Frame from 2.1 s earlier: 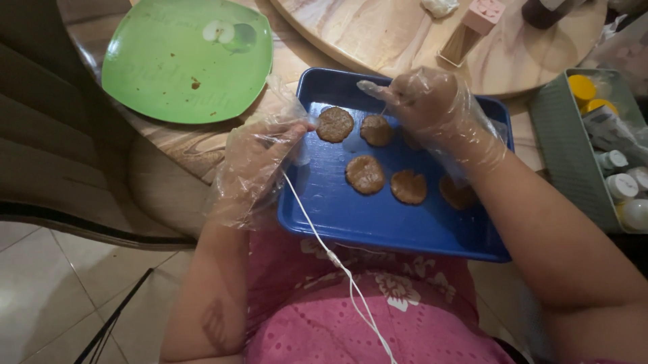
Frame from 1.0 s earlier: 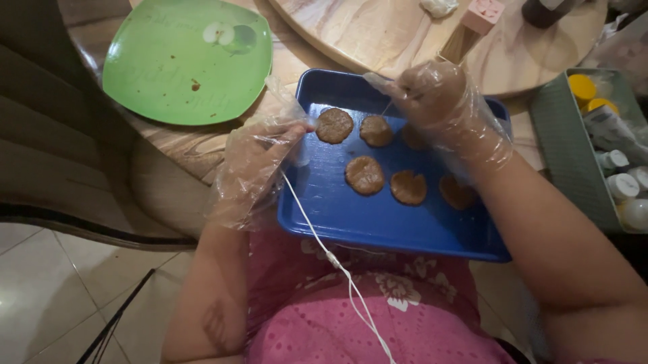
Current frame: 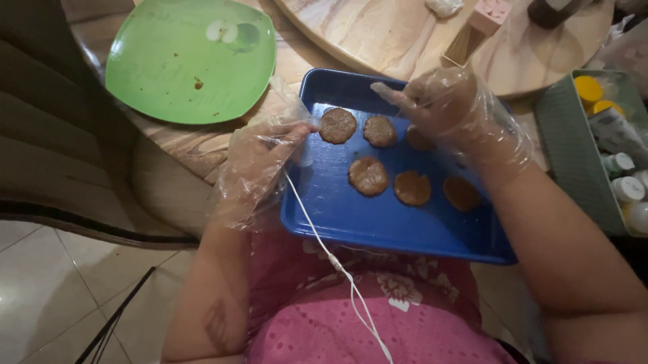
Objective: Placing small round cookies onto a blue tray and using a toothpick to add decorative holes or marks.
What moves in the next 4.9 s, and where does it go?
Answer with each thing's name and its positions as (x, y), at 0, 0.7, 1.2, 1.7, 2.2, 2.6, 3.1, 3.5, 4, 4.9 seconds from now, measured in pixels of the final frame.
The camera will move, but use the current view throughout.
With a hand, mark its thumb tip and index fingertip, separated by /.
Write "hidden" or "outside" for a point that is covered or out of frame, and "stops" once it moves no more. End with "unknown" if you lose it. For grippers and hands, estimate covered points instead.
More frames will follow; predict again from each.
right hand: (383, 93)/(415, 110) (386, 105)/(411, 114) (383, 101)/(410, 116) (384, 104)/(421, 120) (398, 94)/(385, 92) (393, 95)/(398, 95) (386, 88)/(408, 102) (414, 82)/(375, 75) (376, 87)/(413, 109) (377, 99)/(402, 111)

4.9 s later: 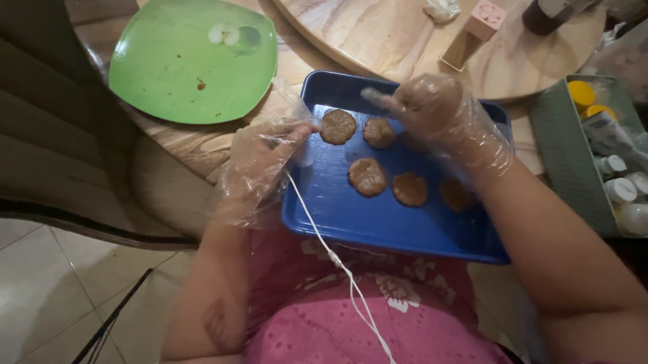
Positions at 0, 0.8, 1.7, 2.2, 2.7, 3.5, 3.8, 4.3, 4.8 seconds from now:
wooden toothpick: (387, 118) (390, 122) (393, 122) (390, 122) (392, 123) (398, 117) (393, 119) (411, 123) (428, 126)
right hand: (377, 100)/(401, 113) (377, 105)/(400, 118) (388, 107)/(399, 120) (378, 105)/(403, 116) (387, 120)/(402, 126) (389, 100)/(410, 113) (388, 102)/(406, 113) (469, 37)/(469, 58) (412, 103)/(434, 120)

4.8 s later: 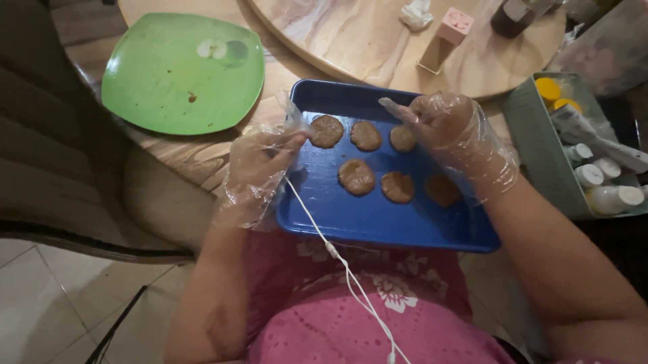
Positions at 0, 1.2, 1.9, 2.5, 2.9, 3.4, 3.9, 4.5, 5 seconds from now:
left hand: (302, 137)/(302, 132) (316, 134)/(310, 133) (304, 134)/(298, 130) (313, 136)/(308, 130) (306, 138)/(303, 132) (306, 138)/(302, 129) (299, 129)/(303, 141) stops
right hand: (394, 105)/(415, 120) (388, 109)/(407, 122) (403, 96)/(419, 117) (403, 93)/(423, 117) (397, 111)/(410, 128) (400, 115)/(414, 128) (400, 107)/(415, 122) (399, 123)/(413, 133) (400, 120)/(412, 133)

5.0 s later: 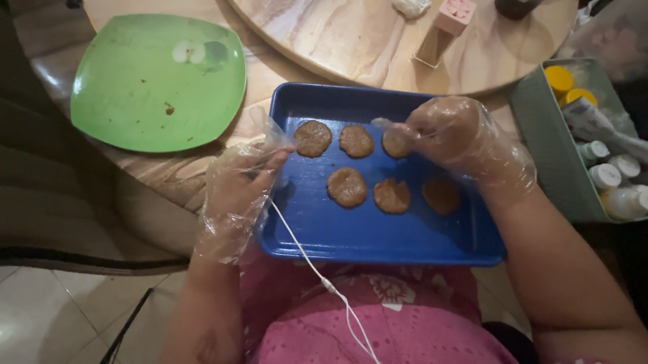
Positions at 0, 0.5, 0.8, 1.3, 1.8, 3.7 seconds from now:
wooden toothpick: (408, 135) (407, 132) (406, 131) (407, 126) (401, 126) (407, 110)
left hand: (284, 146)/(282, 139) (283, 147)/(284, 141) (281, 146)/(283, 138) (281, 148)/(282, 142) (283, 147)/(282, 138) (284, 168)/(283, 161)
right hand: (394, 125)/(408, 138) (393, 116)/(411, 132) (392, 121)/(410, 136) (399, 109)/(413, 127) (400, 108)/(415, 122) outside

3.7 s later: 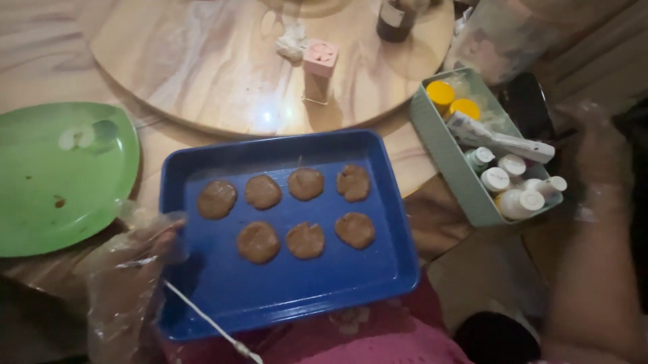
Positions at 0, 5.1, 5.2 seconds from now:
left hand: (180, 255)/(180, 246) (160, 201)/(166, 192) (158, 202)/(162, 194)

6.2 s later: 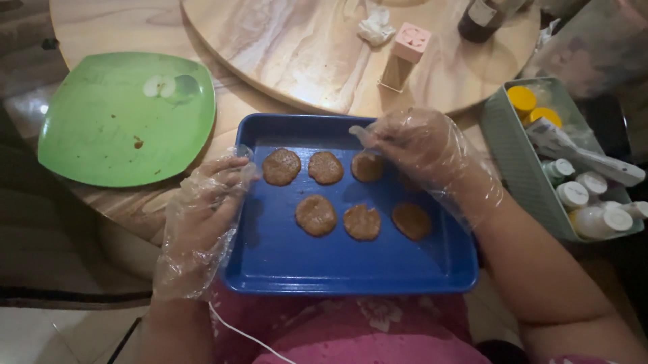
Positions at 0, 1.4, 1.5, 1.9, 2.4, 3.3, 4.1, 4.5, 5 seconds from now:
right hand: (361, 142)/(365, 141) (369, 138)/(377, 143) (371, 137)/(379, 142) (371, 141)/(379, 144) (369, 144)/(380, 150) (370, 147)/(380, 154) (371, 149)/(380, 155) (369, 148)/(379, 158) (375, 151)/(380, 162)

